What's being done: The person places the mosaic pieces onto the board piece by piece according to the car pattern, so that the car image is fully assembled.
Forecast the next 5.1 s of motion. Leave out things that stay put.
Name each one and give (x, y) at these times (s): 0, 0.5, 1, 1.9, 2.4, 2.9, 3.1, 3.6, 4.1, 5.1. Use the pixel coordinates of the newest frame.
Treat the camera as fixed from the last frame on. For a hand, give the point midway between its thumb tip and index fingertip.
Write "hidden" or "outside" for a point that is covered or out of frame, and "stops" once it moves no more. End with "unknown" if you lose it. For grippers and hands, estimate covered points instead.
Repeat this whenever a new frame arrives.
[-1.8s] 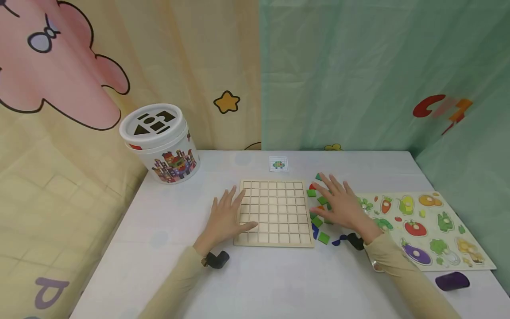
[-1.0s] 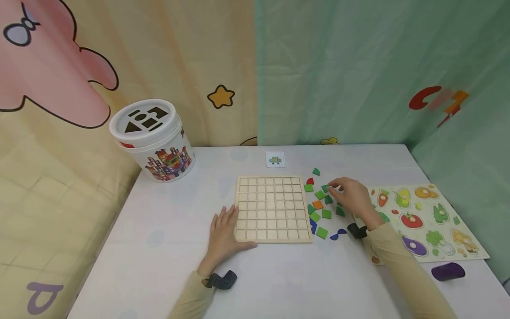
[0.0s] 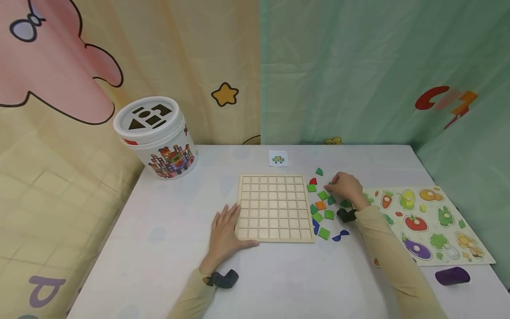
dark green quarter-circle tile: (329, 185) (330, 184) (308, 182) (268, 191) (265, 194) stops
right hand: (330, 187) (330, 187) (308, 184) (268, 190) (263, 193) (263, 194) (263, 194) (264, 195) (273, 193) (311, 190)

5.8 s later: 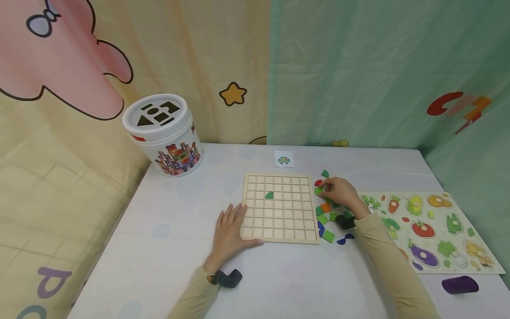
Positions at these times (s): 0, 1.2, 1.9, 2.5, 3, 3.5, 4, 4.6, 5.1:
light green square tile: (319, 191) (293, 194) (280, 194) stops
right hand: (319, 193) (293, 195) (278, 194) (277, 193) (278, 195) (285, 197) (319, 177) (325, 175) (326, 176)

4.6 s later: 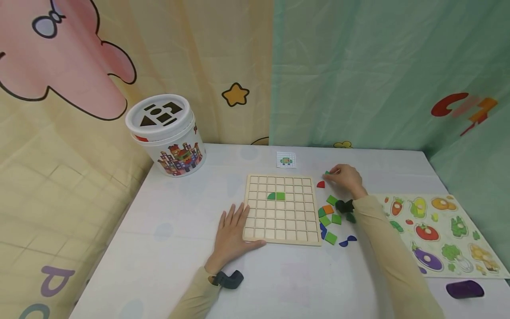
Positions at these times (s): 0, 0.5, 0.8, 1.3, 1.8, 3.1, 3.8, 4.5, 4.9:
dark green quarter-circle tile: (328, 174) (328, 175) (329, 175) (328, 175) (307, 187) (289, 195) stops
right hand: (328, 176) (328, 177) (330, 178) (328, 177) (305, 189) (289, 196) (291, 199) (320, 190) (330, 200)

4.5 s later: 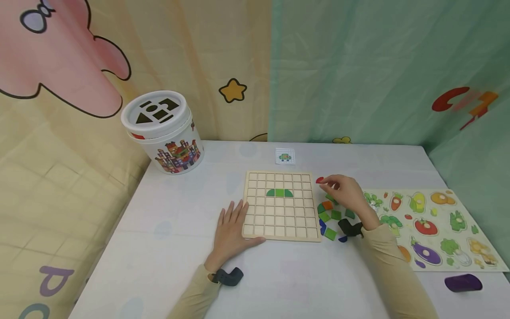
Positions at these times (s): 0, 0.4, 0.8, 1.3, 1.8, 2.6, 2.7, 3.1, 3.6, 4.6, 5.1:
dark green quarter-circle tile: (321, 208) (321, 208) (321, 208) (321, 206) (322, 205) (319, 200) (314, 199) (285, 200) (268, 201) (260, 202) (260, 202)
right hand: (320, 187) (329, 197) (320, 208) (321, 206) (323, 207) (320, 203) (315, 201) (286, 201) (266, 201) (259, 200) (259, 200)

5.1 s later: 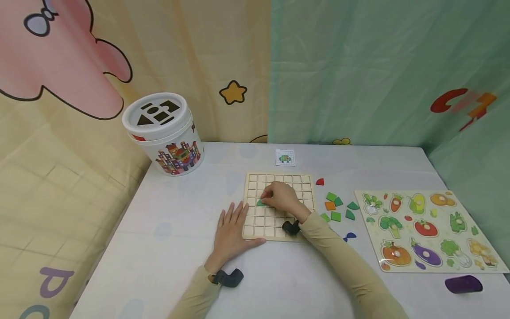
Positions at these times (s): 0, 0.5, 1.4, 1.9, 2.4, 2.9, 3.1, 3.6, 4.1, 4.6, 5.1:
light green square tile: hidden hidden (331, 197) (331, 196) (331, 195) (322, 193) (308, 196) (276, 203) (270, 202) stops
right hand: (259, 201) (261, 201) (330, 193) (333, 198) (332, 198) (323, 196) (307, 199) (275, 204) (270, 201) (269, 202) (277, 203)

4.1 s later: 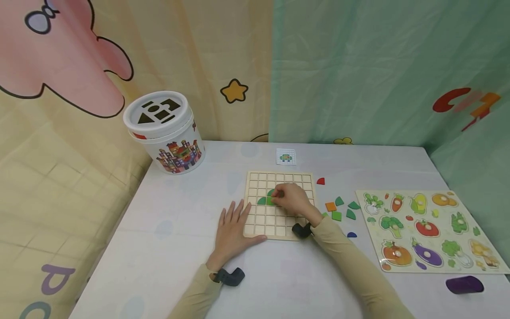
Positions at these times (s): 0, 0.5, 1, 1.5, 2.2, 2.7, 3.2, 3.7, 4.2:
orange square tile: (331, 206) (331, 206) (331, 206) (331, 206) (331, 206) (331, 207) (327, 202) (295, 200) (281, 201)
right hand: (271, 201) (270, 201) (277, 203) (320, 204) (329, 207) (329, 208) (324, 203) (293, 203) (279, 202)

